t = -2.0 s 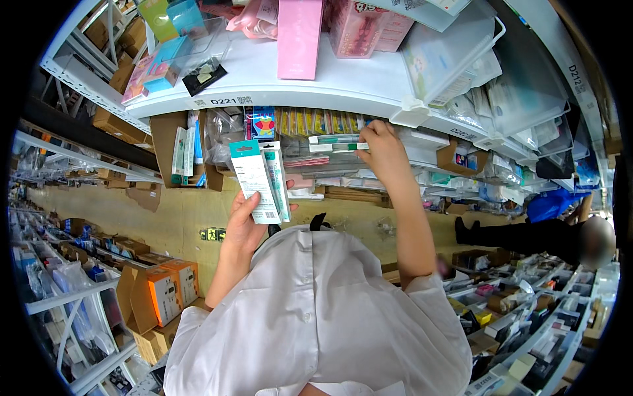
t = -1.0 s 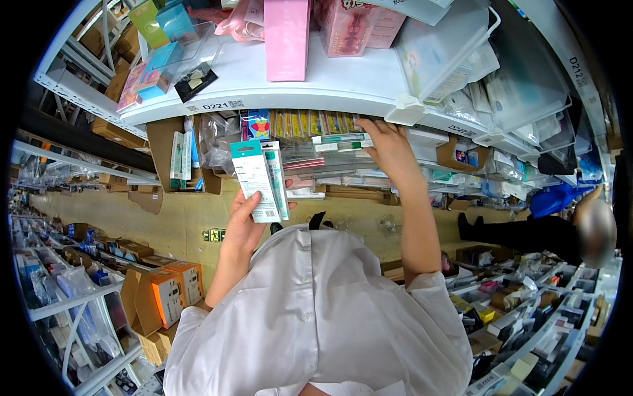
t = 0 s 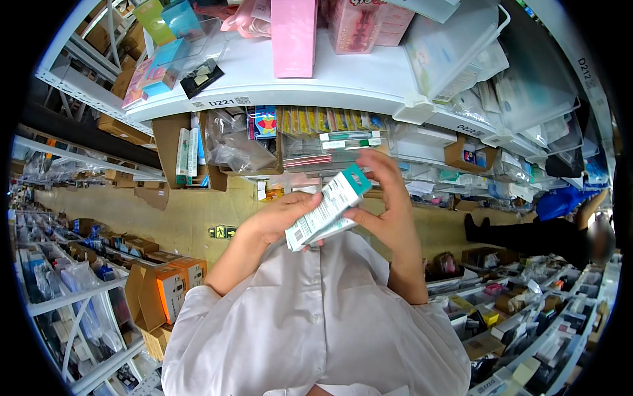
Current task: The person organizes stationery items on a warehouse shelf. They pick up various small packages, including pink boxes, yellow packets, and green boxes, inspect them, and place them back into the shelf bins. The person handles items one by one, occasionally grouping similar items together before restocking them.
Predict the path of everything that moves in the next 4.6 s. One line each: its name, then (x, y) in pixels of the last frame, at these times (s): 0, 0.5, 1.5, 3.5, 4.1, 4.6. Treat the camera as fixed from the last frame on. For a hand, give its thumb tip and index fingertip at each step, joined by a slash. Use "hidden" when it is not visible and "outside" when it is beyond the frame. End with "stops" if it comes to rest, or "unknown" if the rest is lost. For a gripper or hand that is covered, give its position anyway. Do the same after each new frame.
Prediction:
white and teal thermometer box: (327, 207) (347, 197) (395, 146) (351, 143) (348, 136) (345, 141)
white box with green-capped item and pink logo: (334, 229) (325, 227) (351, 158) (338, 162) (321, 162) (322, 163)
left hand: (316, 190)/(332, 212) (303, 177)/(331, 198) (329, 164)/(344, 141) (320, 169)/(325, 153) (305, 170)/(312, 151) (307, 172)/(315, 152)
right hand: (345, 210)/(356, 166) (366, 186)/(373, 175) (411, 164)/(417, 155) (365, 158)/(359, 129) (374, 154)/(348, 129) (375, 150)/(348, 136)

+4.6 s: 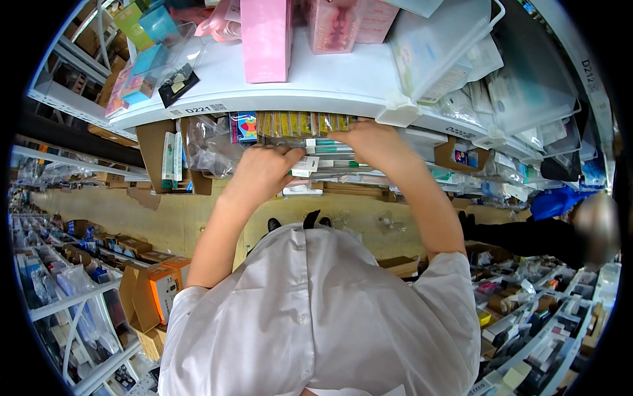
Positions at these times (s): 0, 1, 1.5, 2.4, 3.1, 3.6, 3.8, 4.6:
white box with green-capped item and pink logo: (305, 166) (295, 161) (294, 162) (234, 175) (331, 198) (381, 163) (392, 159) (343, 144)
left hand: (289, 176)/(297, 155) (284, 172)/(292, 151) (283, 171)/(293, 150) (192, 160)/(240, 148) (340, 203)/(343, 183) (308, 161)/(312, 142) (311, 165)/(312, 147) (303, 169)/(309, 136)
right hand: (360, 152)/(332, 138) (356, 148)/(320, 143) (340, 175)/(329, 145) (339, 179)/(345, 141) (336, 209)/(340, 184) (403, 176)/(410, 163) (412, 173)/(419, 162) (370, 150)/(373, 139)

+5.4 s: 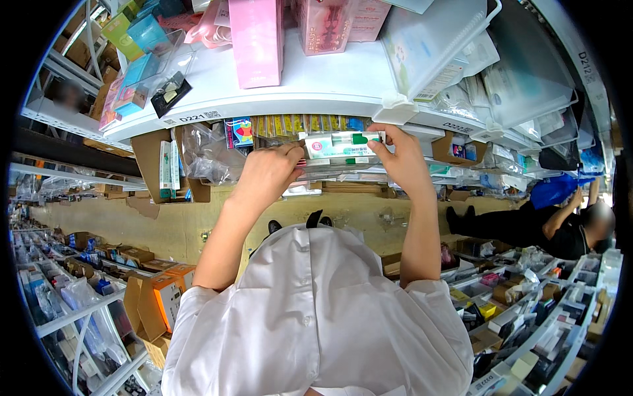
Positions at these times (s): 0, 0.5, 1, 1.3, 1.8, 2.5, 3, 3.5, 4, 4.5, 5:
white box with green-capped item and pink logo: (344, 145) (330, 152) (331, 155) (334, 150) stops
teal-tab digital thermometer box: (165, 165) (165, 165) (165, 165) (165, 165) (165, 165) (173, 148) (155, 154) (158, 204) (246, 222) (304, 212) (311, 216)
thermometer box with green dinosaur picture: (175, 164) (175, 164) (175, 164) (175, 164) (175, 164) (182, 146) (162, 152) (166, 189) (246, 244) (297, 192) (293, 178)
left hand: (300, 170)/(297, 158) (300, 168)/(299, 152) (298, 170)/(306, 155) (292, 180)/(301, 155) (175, 177)/(163, 166) (176, 165)/(169, 158) (164, 170)/(147, 160) (153, 209)/(147, 193) (250, 232)/(248, 201) (280, 232)/(286, 189) (287, 195)/(286, 163)
right hand: (371, 143)/(372, 130) (358, 154)/(357, 147) (363, 170)/(358, 149) (361, 169)/(356, 141) (352, 169)/(358, 139) (321, 184)/(321, 157) (317, 189)/(313, 164) (290, 198)/(280, 175) (265, 234)/(247, 202) (316, 219)/(329, 198) (322, 221)/(321, 202)

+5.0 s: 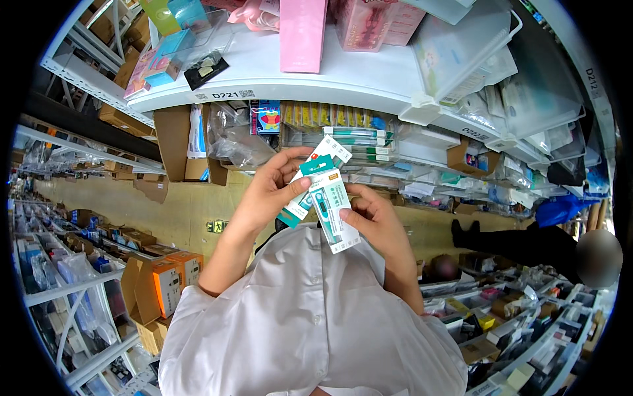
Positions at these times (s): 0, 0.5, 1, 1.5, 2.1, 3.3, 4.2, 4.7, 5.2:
teal-tab digital thermometer box: (330, 205) (394, 166) (381, 145) (372, 131) (367, 141) (359, 142) (361, 133) (361, 133) hidden
thermometer box with green dinosaur picture: (316, 166) (314, 176) (312, 176) (304, 176) (304, 172) (300, 170) (310, 155) (365, 148) (361, 144)
left hand: (310, 181)/(312, 152) (305, 180)/(307, 148) (301, 184)/(301, 146) (294, 185)/(291, 150) (296, 183)/(289, 149) (294, 180)/(286, 151) (301, 161)/(274, 133) (326, 157)/(323, 143) (321, 166)/(319, 154)
right hand: (340, 212)/(340, 194) (395, 173)/(403, 157) (386, 146)/(397, 130) (376, 132)/(395, 115) (365, 153)/(369, 134) (371, 152)/(374, 128) (359, 179)/(367, 153) (384, 169)/(398, 140) (385, 162)/(390, 136)

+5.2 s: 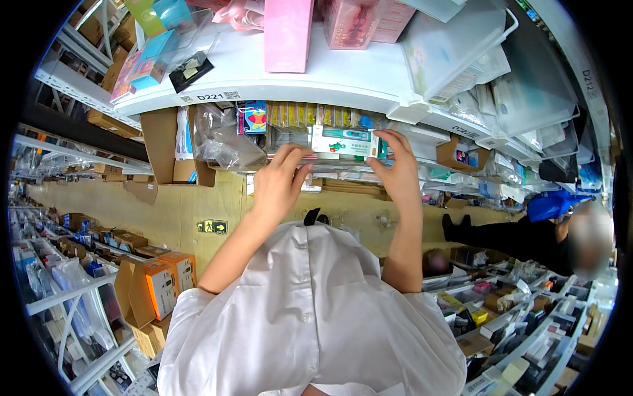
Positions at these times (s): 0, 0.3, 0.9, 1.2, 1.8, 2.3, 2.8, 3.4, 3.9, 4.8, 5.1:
yellow packet with blue item: hidden hidden hidden hidden hidden (208, 171) (175, 158) (156, 172) (165, 158) (169, 176) (198, 198)
yellow packet with blue item: hidden hidden hidden hidden hidden hidden hidden hidden hidden (170, 179) (191, 208)
yellow packet with blue item: hidden hidden hidden hidden hidden hidden hidden hidden hidden (165, 150) (187, 167)
left hand: (308, 165)/(306, 153) (308, 166)/(305, 152) (236, 172)/(234, 163) (187, 164)/(185, 158) (206, 167)/(206, 160) (210, 175)/(207, 160) (173, 160)/(169, 157) (149, 165)/(145, 156) (164, 166)/(164, 152) (158, 166)/(162, 154) (183, 171)/(203, 161)
right hand: (373, 160)/(378, 134) (369, 162)/(379, 126) (364, 169)/(396, 139) (377, 166)/(408, 140) (280, 200)/(273, 185) (216, 203)/(198, 189) (205, 184)/(191, 171) (223, 182)/(219, 170) (222, 174)/(219, 173) (182, 173)/(163, 172) (201, 205)/(183, 199)

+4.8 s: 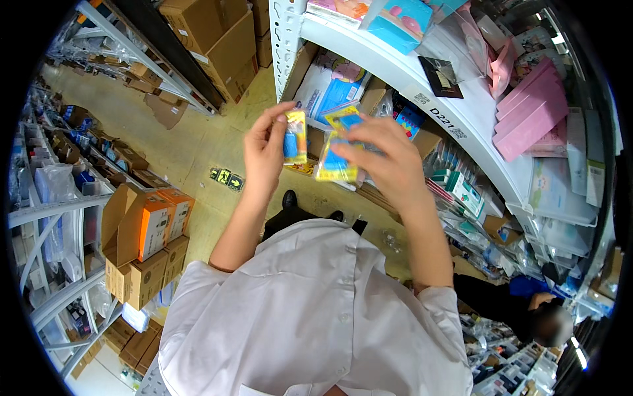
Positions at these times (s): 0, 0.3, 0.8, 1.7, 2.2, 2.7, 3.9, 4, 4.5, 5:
yellow packet with blue item: (294, 138) (340, 189) (390, 207) (448, 204) (431, 201) (430, 194) (463, 171) (463, 172) (467, 175) (463, 171)
yellow packet with blue item: (337, 159) (361, 209) (396, 227) (436, 230) (428, 216) (425, 212) (469, 179) stops
yellow packet with blue item: (347, 121) (373, 161) (421, 184) (481, 206) (470, 179) (472, 180) (472, 186) (475, 191) (472, 186) (472, 183)
left hand: (283, 117)/(295, 106) (337, 151)/(358, 151) (406, 196)/(409, 183) (447, 215)/(452, 195) (437, 198)/(441, 178) (430, 197)/(436, 176) (467, 165)/(464, 149) (468, 165)/(466, 152) (474, 177)/(478, 160) (462, 176)/(467, 156)
right hand: (353, 160)/(338, 148) (366, 208)/(362, 199) (409, 231)/(410, 220) (473, 221)/(485, 211) (475, 184)/(481, 174) (476, 191)/(472, 185) (470, 195)/(471, 186) (468, 197)/(475, 185) (469, 196)/(476, 184) (470, 196)/(468, 188)

